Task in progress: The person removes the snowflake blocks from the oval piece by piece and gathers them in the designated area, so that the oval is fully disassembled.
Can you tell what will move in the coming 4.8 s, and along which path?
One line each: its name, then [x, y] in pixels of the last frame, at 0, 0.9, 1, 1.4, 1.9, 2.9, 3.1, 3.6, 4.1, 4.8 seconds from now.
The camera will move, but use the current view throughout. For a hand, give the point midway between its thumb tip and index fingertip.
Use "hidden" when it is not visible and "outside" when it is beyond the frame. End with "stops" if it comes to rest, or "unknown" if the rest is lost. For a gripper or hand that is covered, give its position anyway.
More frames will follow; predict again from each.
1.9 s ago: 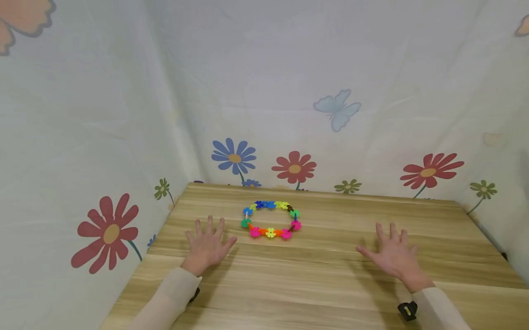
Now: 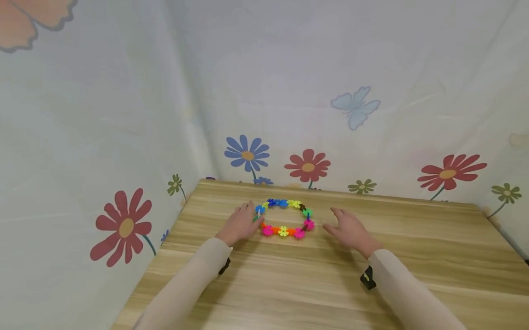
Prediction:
ring of colorful snowflake blocks: [284, 219] [284, 219] [284, 219] [286, 223] [288, 231] [303, 259] [306, 264] [310, 271] [312, 276] [310, 278]
yellow snowflake block: [295, 204] [295, 205] [295, 205] [296, 208] [298, 214] [315, 238] [318, 243] [321, 248] [321, 250] [315, 247]
brown snowflake block: [303, 207] [302, 207] [302, 208] [303, 210] [306, 217] [323, 241] [326, 246] [330, 252] [330, 253] [323, 249]
light green snowflake block: [308, 214] [307, 212] [307, 212] [308, 215] [311, 220] [329, 246] [333, 251] [336, 259] [336, 259] [332, 252]
left hand: [253, 208] [262, 203] [262, 203] [262, 207] [264, 218] [277, 245] [278, 250] [281, 256] [288, 254] [303, 247]
right hand: [321, 215] [298, 205] [297, 205] [297, 208] [298, 217] [314, 242] [317, 246] [320, 253] [321, 255] [317, 253]

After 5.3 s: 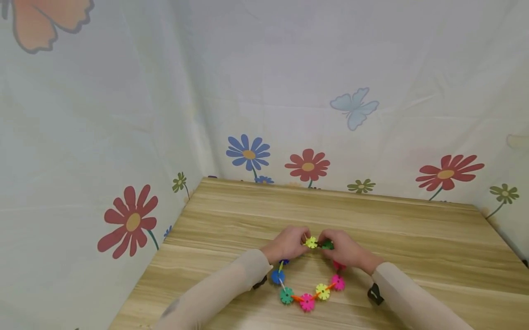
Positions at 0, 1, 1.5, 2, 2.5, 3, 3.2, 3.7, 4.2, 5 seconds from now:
ring of colorful snowflake blocks: [308, 273] [307, 271] [308, 271] [311, 270] [315, 271] [316, 271] [316, 272] [317, 272] [317, 271] [319, 268]
yellow snowflake block: [312, 242] [315, 241] [318, 239] [318, 234] [317, 232] [314, 234] [313, 235] [312, 236] [312, 235] [307, 231]
brown snowflake block: [320, 244] [322, 242] [325, 239] [325, 235] [324, 233] [322, 234] [321, 234] [320, 235] [319, 234] [318, 229]
light green snowflake block: [328, 246] hidden hidden hidden hidden [328, 233] [327, 233] [327, 233] [327, 232] [328, 229]
left hand: [303, 243] [302, 242] [298, 241] [299, 243] [303, 244] [300, 234] [303, 230] [305, 232] [306, 232] [300, 229]
right hand: [312, 245] [305, 241] [309, 238] [310, 233] [313, 231] [311, 233] [311, 235] [310, 237] [310, 236] [311, 232]

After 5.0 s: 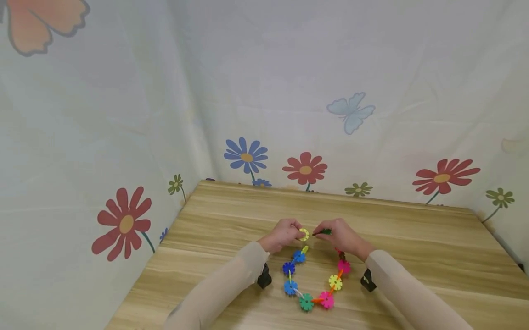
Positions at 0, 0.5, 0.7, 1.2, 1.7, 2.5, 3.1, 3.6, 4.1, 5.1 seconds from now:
yellow snowflake block: [304, 235] [276, 222] [265, 218] [248, 214] [239, 212] [236, 210] stops
left hand: [298, 232] [272, 219] [261, 217] [244, 214] [234, 212] [231, 209] [231, 207] [260, 215] [293, 233] [307, 237]

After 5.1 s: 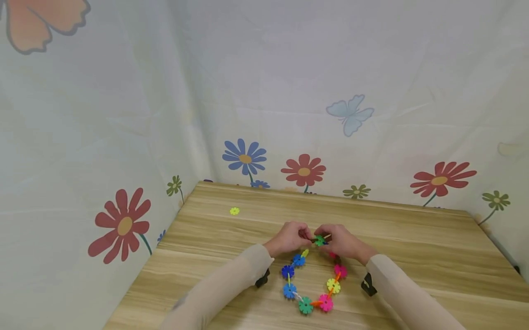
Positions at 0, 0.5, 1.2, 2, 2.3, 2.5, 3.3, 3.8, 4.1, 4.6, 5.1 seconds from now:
brown snowflake block: [312, 239] [310, 238] [310, 238] [310, 238] [310, 238] [307, 236] [273, 219] [258, 217] [250, 217] stops
left hand: [306, 239] [305, 240] [307, 240] [305, 238] [304, 238] [303, 236] [271, 219] [254, 215] [245, 216] [243, 215] [242, 212]

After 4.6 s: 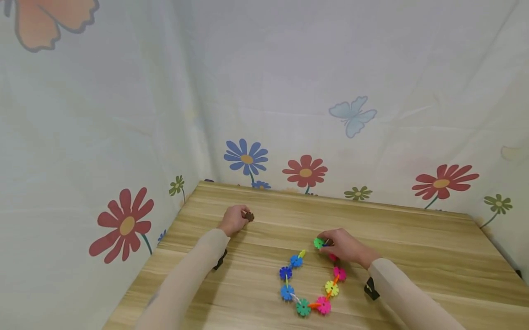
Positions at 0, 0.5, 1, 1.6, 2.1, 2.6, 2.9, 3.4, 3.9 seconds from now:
left hand: [244, 215] [243, 212] [247, 211] [271, 224] [292, 239] [301, 241] stops

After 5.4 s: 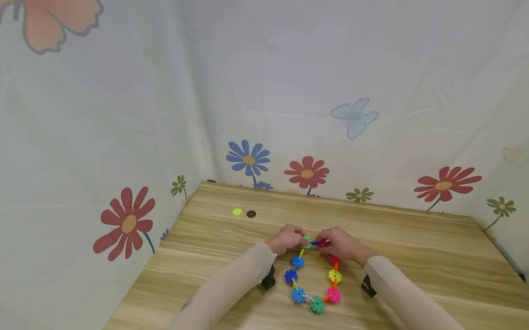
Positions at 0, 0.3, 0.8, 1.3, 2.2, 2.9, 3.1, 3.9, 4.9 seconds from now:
light green snowflake block: [308, 242] [306, 242] [296, 234] [272, 229] [239, 224] [227, 222] [225, 222] hidden [225, 223]
left hand: [303, 239] [302, 239] [291, 232] [269, 225] [234, 220] [222, 220] [221, 220] [237, 215] [297, 240]

